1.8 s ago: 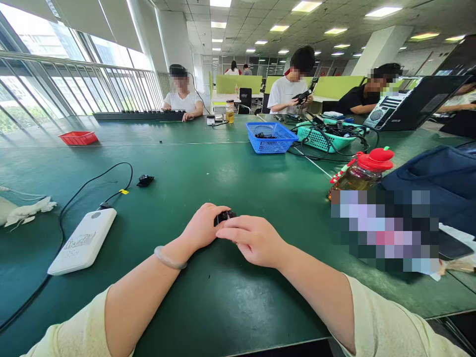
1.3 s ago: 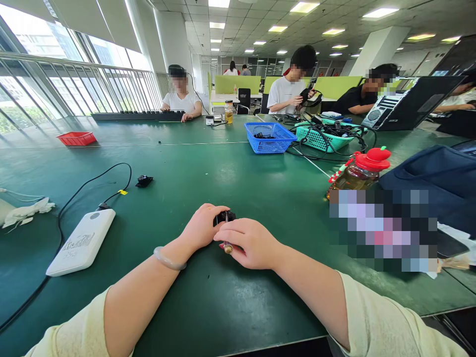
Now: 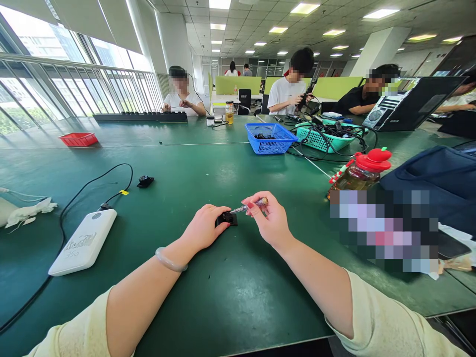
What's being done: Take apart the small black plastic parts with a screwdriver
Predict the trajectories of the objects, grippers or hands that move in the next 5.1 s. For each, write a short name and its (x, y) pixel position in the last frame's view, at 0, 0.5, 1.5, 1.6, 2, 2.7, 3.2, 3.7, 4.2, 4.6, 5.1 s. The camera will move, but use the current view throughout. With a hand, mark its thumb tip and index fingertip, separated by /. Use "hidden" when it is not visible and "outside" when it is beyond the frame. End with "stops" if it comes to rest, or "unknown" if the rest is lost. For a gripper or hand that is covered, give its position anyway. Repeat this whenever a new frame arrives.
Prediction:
small screwdriver with clear handle: (249, 206) (249, 206) (249, 206) (248, 206) (250, 211) (233, 243) (240, 229) (252, 206) (254, 206) (253, 212) (247, 229)
right hand: (248, 200)/(249, 204) (250, 201)/(251, 205) (247, 201)/(251, 205) (246, 202)/(250, 206) (242, 205)/(257, 213) (221, 265)/(232, 254) (226, 234)/(234, 238) (255, 195)/(253, 202) (258, 196)/(256, 205) (253, 207)/(250, 216) (241, 230)/(240, 236)

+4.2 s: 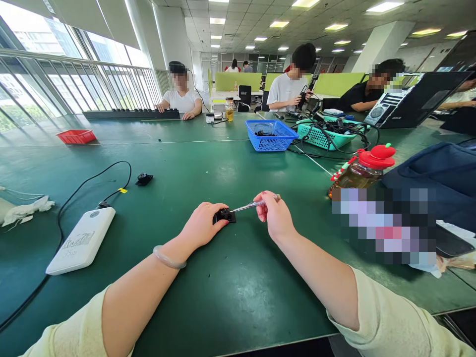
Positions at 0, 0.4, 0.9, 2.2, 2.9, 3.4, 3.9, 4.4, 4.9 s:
small screwdriver with clear handle: (254, 204) (254, 211) (248, 228) (233, 247) (236, 242) (247, 216) (256, 204) (265, 201) (250, 216)
small black plastic insert: hidden hidden hidden hidden hidden hidden (226, 207) (237, 202) (237, 202)
right hand: (258, 194)/(256, 203) (254, 205)/(250, 214) (241, 228)/(240, 235) (225, 246)/(232, 250) (231, 243)/(235, 250) (238, 213)/(236, 224) (258, 191)/(250, 205) (273, 187)/(266, 197) (245, 211)/(249, 218)

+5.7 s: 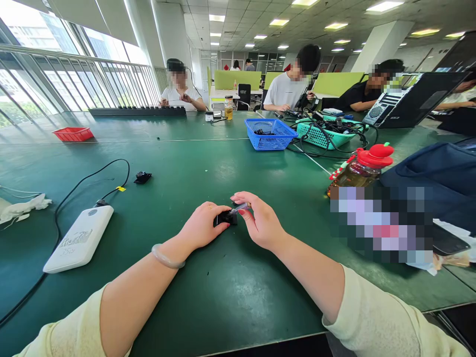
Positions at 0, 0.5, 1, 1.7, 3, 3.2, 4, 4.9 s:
small screwdriver with clear handle: (239, 208) (236, 215) (240, 208) (239, 210) (243, 204) (247, 202) (248, 207) (260, 194)
left hand: (227, 223)/(232, 212) (227, 223)/(231, 215) (227, 221)/(229, 210) (227, 221)/(232, 210) (226, 220)/(229, 209) (227, 220)/(230, 209) (228, 221)/(231, 211) (224, 212)/(228, 201)
right hand: (241, 208)/(233, 196) (241, 215)/(224, 212) (239, 209)/(235, 199) (239, 210)/(231, 204) (247, 202)/(245, 191) (254, 201)/(246, 191) (254, 204)/(247, 193) (266, 194)/(264, 188)

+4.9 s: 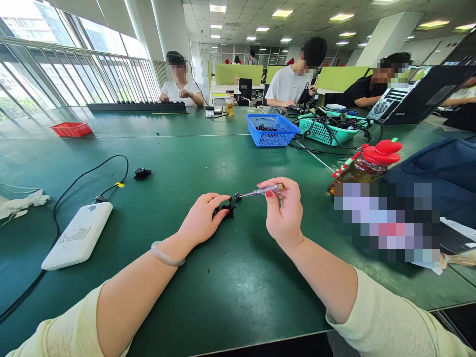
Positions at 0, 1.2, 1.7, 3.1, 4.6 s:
small screwdriver with clear handle: (262, 190) (253, 199) (256, 199) (254, 203) (252, 205)
black plastic housing: (225, 208) (225, 210) (202, 202) (137, 203) (137, 203)
left hand: (224, 208)/(229, 198) (232, 219)/(232, 213) (204, 202)/(206, 201) (131, 190)/(131, 187) (132, 198)/(129, 201)
right hand: (269, 190)/(266, 184) (261, 193)/(260, 188) (261, 194)/(260, 187) (257, 196)/(256, 189) (255, 197)/(253, 189)

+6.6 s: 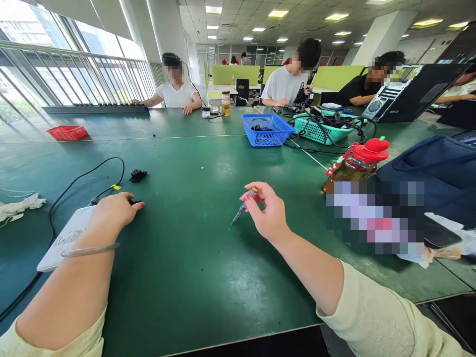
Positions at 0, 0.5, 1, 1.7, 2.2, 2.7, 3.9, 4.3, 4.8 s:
black plastic housing: (132, 202) (220, 219) (225, 221) stops
left hand: (143, 201)/(131, 197) (220, 222)/(232, 202) (228, 228)/(232, 201) (229, 228)/(233, 208) (228, 228)/(233, 209) (229, 228)/(234, 216) stops
right hand: (245, 197)/(244, 190) (246, 201)/(243, 192) (251, 204)/(246, 192) (235, 209)/(235, 201) (242, 201)/(240, 195) (251, 199)/(246, 189) (244, 205)/(243, 198) (243, 204)/(244, 200) (253, 203)/(246, 194)

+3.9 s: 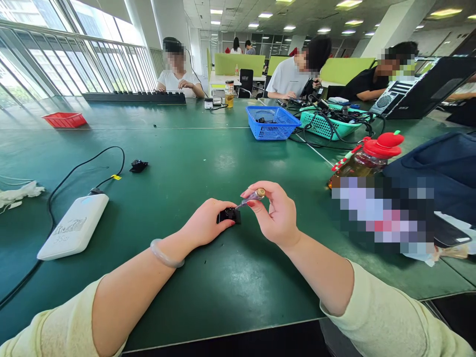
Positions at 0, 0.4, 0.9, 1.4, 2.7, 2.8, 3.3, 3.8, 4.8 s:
small screwdriver with clear handle: (251, 198) (251, 197) (254, 201) (252, 200) (251, 204) (250, 202) (250, 201) (244, 211) hidden
right hand: (250, 197)/(249, 191) (248, 197)/(250, 192) (260, 196)/(253, 186) (260, 197)/(252, 190) (238, 204)/(249, 198) (240, 203)/(248, 195) (253, 200)/(249, 189) (235, 212)/(238, 207) (229, 223)/(221, 223)

